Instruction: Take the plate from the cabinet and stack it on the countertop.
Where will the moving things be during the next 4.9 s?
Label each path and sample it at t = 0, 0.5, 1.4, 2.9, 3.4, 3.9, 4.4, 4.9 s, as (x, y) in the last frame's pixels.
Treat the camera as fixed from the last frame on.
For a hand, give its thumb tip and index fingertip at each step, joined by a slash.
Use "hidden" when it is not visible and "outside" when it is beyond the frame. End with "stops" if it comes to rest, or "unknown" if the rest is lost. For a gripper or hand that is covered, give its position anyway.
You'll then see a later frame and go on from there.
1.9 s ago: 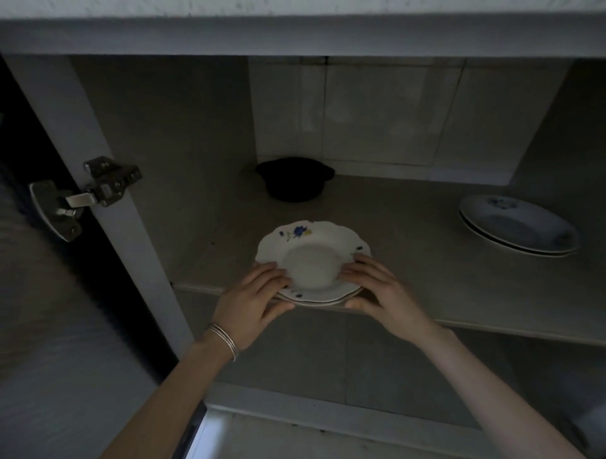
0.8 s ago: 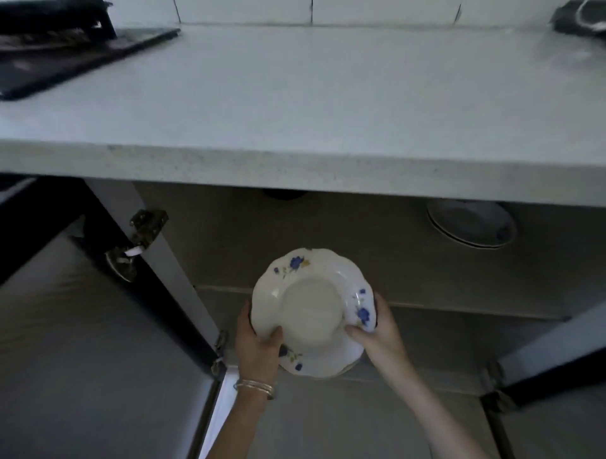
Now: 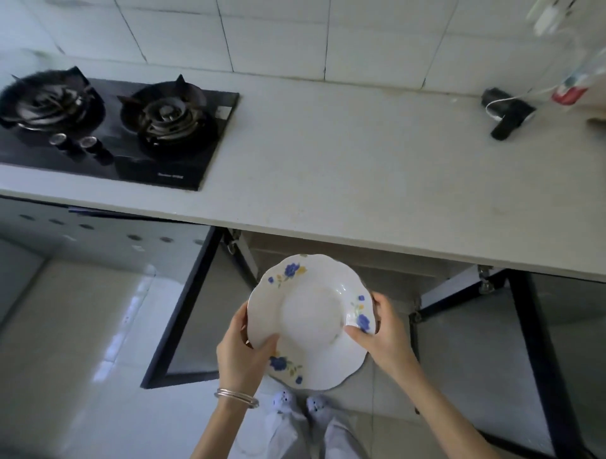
white plates with blue flowers: (311, 322) (249, 353) outside outside outside outside outside outside
left hand: (276, 337)/(255, 303) (212, 391)/(169, 365) outside outside outside outside outside outside
right hand: (345, 329)/(361, 298) (288, 341)/(291, 295) outside outside outside outside outside outside

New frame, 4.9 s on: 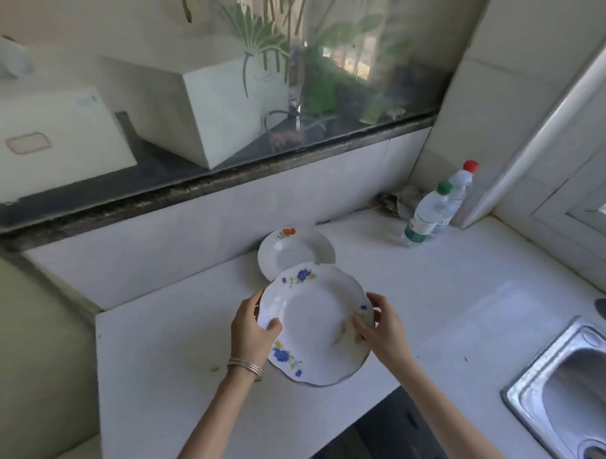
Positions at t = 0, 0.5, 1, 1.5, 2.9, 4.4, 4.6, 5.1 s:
white plates with blue flowers: (315, 325) (300, 262) (296, 253) (296, 253) (307, 246) hidden hidden hidden
left hand: (276, 322)/(270, 293) (268, 266)/(263, 247) (267, 258)/(264, 243) (268, 260)/(264, 246) (285, 280)/(269, 260) unknown
right hand: (352, 319)/(362, 298) (327, 255)/(332, 237) (319, 246)/(323, 231) (319, 244)/(323, 229) (335, 256)/(327, 236) outside outside unknown

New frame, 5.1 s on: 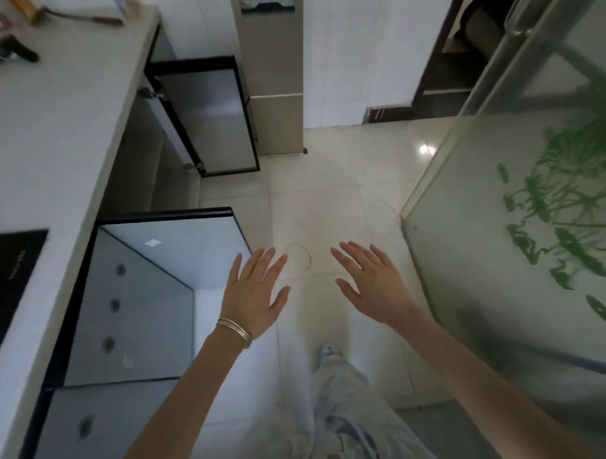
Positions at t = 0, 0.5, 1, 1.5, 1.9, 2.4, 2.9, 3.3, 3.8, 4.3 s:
left hand: (288, 279)/(280, 264) (297, 195)/(284, 189) (264, 142)/(252, 137) (248, 110)/(233, 105) (252, 77)/(235, 78) (229, 71)/(214, 76) (168, 62)/(154, 63) (155, 58)/(140, 59) (166, 98)/(154, 100) (160, 146)/(148, 144)
right hand: (339, 277)/(337, 252) (331, 189)/(324, 171) (300, 133)/(290, 122) (274, 95)/(262, 91) (263, 64)/(247, 60) (240, 59)/(225, 60) (174, 44)/(160, 43) (158, 40)/(145, 41) (163, 79)/(152, 80) (165, 138)/(154, 134)

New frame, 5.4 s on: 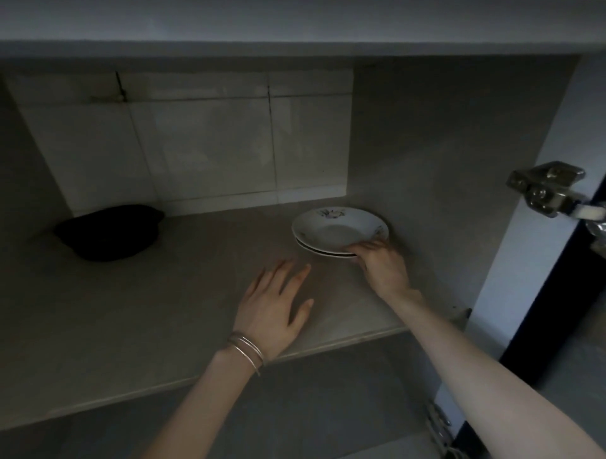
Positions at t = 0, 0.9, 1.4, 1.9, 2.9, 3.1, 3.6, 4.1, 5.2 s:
white plates with pink flowers: (339, 232) (350, 285) (351, 295) (352, 291) (361, 310) hidden hidden hidden hidden
left hand: (308, 298)/(303, 270) (319, 315)/(311, 280) (328, 312)/(322, 304) (318, 299)/(311, 263) (291, 337)/(241, 282) (241, 369)/(177, 271) unknown
right hand: (356, 260)/(345, 249) (389, 319)/(372, 312) (393, 322)/(376, 304) (377, 299)/(383, 264) (424, 363)/(440, 284) (526, 414)/(520, 282) unknown

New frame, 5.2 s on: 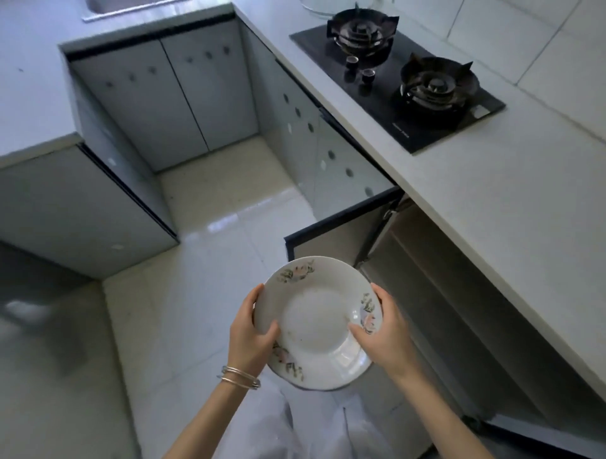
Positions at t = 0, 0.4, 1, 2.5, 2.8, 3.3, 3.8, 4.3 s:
white plates with pink flowers: (318, 323) (199, 267) (137, 213) (61, 70) (67, 51) (52, 32) outside outside
left hand: (276, 322)/(264, 285) (155, 267)/(145, 235) (95, 221)/(86, 194) (31, 76)/(11, 61) (40, 58)/(21, 46) (30, 42)/(8, 34) outside outside
right hand: (347, 325)/(368, 284) (229, 263)/(253, 225) (161, 208)/(177, 178) (84, 65)/(90, 43) (86, 45)/(89, 26) (65, 20)/(60, 4) outside outside

